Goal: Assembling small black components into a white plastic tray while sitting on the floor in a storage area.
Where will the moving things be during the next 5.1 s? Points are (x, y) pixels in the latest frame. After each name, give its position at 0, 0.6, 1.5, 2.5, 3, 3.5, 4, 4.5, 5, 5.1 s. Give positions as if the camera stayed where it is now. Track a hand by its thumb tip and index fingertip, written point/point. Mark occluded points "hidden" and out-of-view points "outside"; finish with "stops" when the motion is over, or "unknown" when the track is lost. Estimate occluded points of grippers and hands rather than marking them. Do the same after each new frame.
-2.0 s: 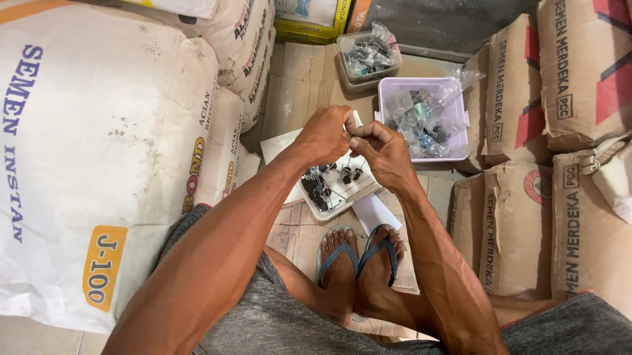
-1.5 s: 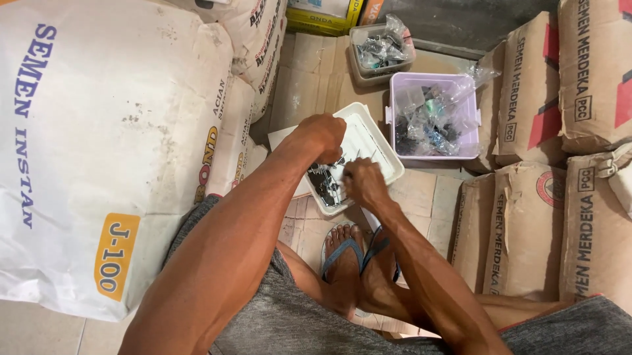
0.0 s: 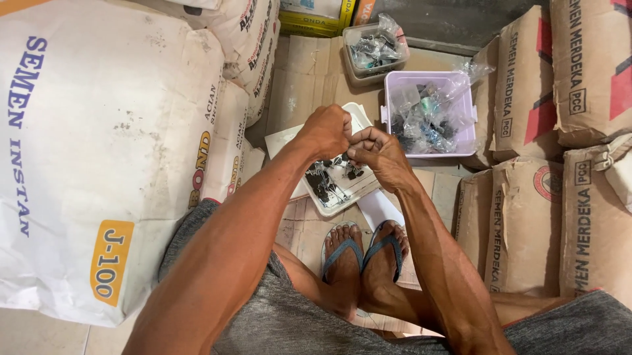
silver roofing nail: hidden hidden hidden hidden hidden hidden hidden (362, 146) (352, 137) (351, 138)
left hand: (339, 142)/(343, 145) (349, 129)/(355, 133) (354, 117)/(360, 119) (323, 158)/(328, 158) (326, 159)/(328, 155) (339, 133)/(344, 137) (330, 131)/(335, 127) (326, 121)/(332, 121) (335, 127)/(343, 125) (336, 127)/(341, 127)
right hand: (350, 152)/(352, 141) (341, 195)/(342, 194) (366, 140)/(363, 141) (366, 165)/(367, 153) (356, 188)/(357, 185) (351, 137)/(350, 137) (345, 200)/(341, 197) (363, 142)/(362, 138) stops

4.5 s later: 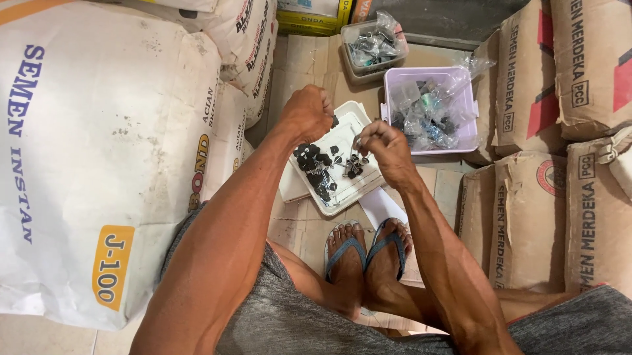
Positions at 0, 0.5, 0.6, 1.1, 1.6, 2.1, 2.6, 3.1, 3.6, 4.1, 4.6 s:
silver roofing nail: (359, 143) (349, 134) (348, 135) (351, 137) hidden hidden hidden hidden hidden hidden hidden
black rubber washer: hidden hidden hidden hidden hidden hidden hidden hidden hidden (392, 105) (373, 106)
left hand: (323, 119)/(329, 119) (333, 125)/(340, 123) (333, 125)/(338, 124) (343, 132)/(345, 136) (340, 136)/(343, 140) (319, 144)/(321, 143) (322, 151)/(323, 145) (355, 144)/(356, 136) (398, 100)/(373, 112) (384, 109)/(388, 110) (366, 111)/(369, 103)
right hand: (361, 139)/(360, 135) (357, 138)/(356, 135) (356, 138)/(355, 135) (354, 137)/(352, 135) (351, 141)/(348, 133) (358, 163)/(358, 159) (314, 181)/(309, 180) (364, 140)/(367, 131) (333, 177)/(337, 182) (331, 199)/(336, 196) (381, 137)/(380, 137)

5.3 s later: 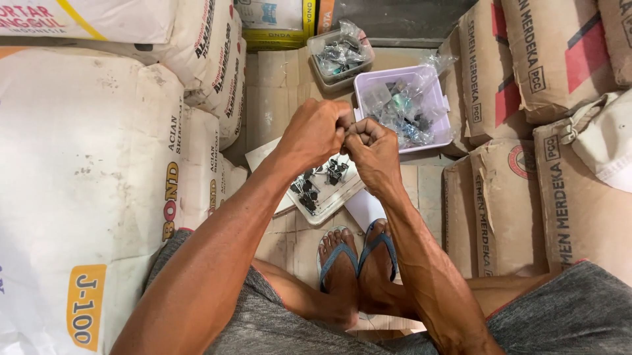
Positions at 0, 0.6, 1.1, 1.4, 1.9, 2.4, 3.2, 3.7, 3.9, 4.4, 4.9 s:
black rubber washer: hidden hidden hidden hidden hidden (322, 124) (311, 114) (319, 122) (319, 125) (335, 148) (347, 164)
silver roofing nail: hidden hidden hidden hidden hidden hidden hidden (334, 128) (334, 129) (334, 129) (352, 165)
left hand: (340, 130)/(348, 134) (316, 139)/(313, 137) (310, 139)/(306, 142) (306, 139)/(304, 145) (309, 143)/(305, 145) (317, 115)/(316, 124) (310, 109)/(314, 113) (310, 120)/(319, 123) (310, 119)/(318, 121) (326, 123)/(328, 128) (296, 122)/(300, 125)
right hand: (348, 138)/(344, 136) (338, 152)/(343, 150) (312, 183)/(310, 179) (314, 185)/(312, 181) (317, 179)/(317, 175) (330, 123)/(325, 118) (321, 180)/(322, 178) (336, 131)/(336, 127) (333, 131)/(334, 128) (333, 133)/(329, 112) (349, 168)/(346, 161)

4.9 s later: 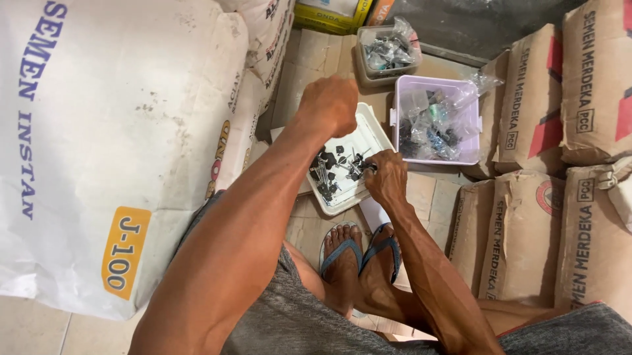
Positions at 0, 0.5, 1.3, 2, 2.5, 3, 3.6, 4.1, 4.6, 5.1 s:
black rubber washer: hidden hidden hidden hidden hidden (391, 118) (374, 119) (369, 119) (372, 119) (376, 118)
silver roofing nail: hidden hidden hidden hidden hidden (401, 117) (385, 118) (378, 121) (377, 123) (373, 128)
left hand: (339, 111)/(344, 115) (336, 130)/(334, 132) (341, 133)/(341, 133) (330, 125)/(331, 127) (340, 131)/(344, 133) (387, 112)/(394, 112) (367, 112)/(369, 119) (363, 114)/(364, 119) (359, 114)/(366, 121) (370, 116)/(375, 122)
right hand: (369, 170)/(368, 163) (324, 168)/(324, 158) (359, 145)/(355, 137) (346, 137)/(337, 137) (337, 158)/(337, 165) (420, 115)/(409, 110) (397, 120)/(397, 108) (391, 125)/(390, 113) (387, 126)/(388, 111) (381, 124)/(388, 105)

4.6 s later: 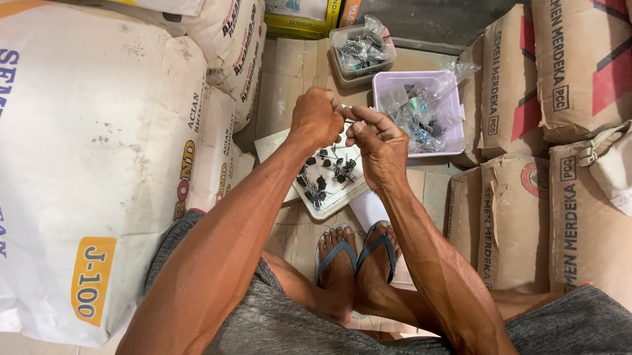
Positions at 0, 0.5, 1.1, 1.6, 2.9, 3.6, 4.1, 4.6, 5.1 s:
silver roofing nail: (349, 122) (348, 127) (354, 138) hidden hidden hidden hidden hidden hidden
silver roofing nail: hidden hidden hidden hidden hidden (381, 79) (408, 81) (384, 92) (362, 140)
left hand: (334, 115)/(341, 120) (343, 115)/(349, 121) (346, 146)/(347, 147) (321, 132)/(322, 130) (324, 136)/(318, 139) (376, 95)/(374, 92) (411, 62)/(411, 53) (387, 101)/(384, 104) (352, 146)/(352, 147)
right hand: (358, 124)/(358, 109) (354, 122)/(359, 102) (352, 144)/(352, 132) (355, 170)/(349, 151) (346, 154)/(344, 143) (385, 94)/(382, 92) (409, 89)/(408, 91) (386, 112)/(381, 115) (371, 138)/(369, 138)

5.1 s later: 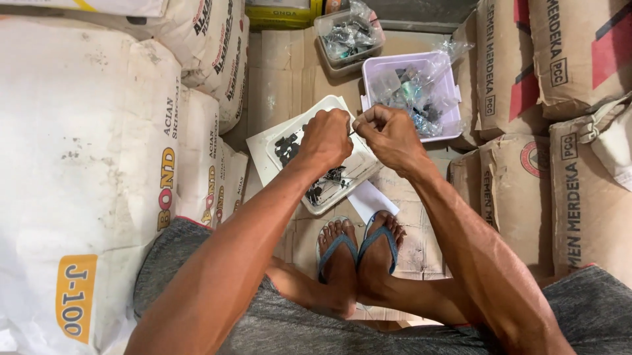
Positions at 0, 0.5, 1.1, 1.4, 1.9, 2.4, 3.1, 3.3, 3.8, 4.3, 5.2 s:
silver roofing nail: hidden hidden (345, 160) (361, 115) (354, 123) (358, 110) hidden hidden hidden hidden hidden
silver roofing nail: hidden hidden hidden hidden hidden hidden hidden hidden (352, 114) (351, 128) hidden
left hand: (342, 137)/(343, 138) (328, 150)/(331, 151) (331, 149)/(328, 150) (344, 124)/(344, 137) (336, 132)/(336, 137) (364, 112)/(361, 113) (336, 162)/(333, 157) (330, 160)/(332, 155) (334, 125)/(333, 130) (333, 129)/(334, 129) (333, 139)/(323, 130)
right hand: (359, 128)/(357, 129) (355, 168)/(356, 160) (353, 161)/(347, 154) (374, 106)/(367, 97) (358, 133)/(357, 123) (362, 119)/(364, 110) (348, 170)/(348, 169) (351, 167)/(350, 166) (361, 114)/(358, 103) (354, 137)/(352, 125) (365, 160)/(368, 156)

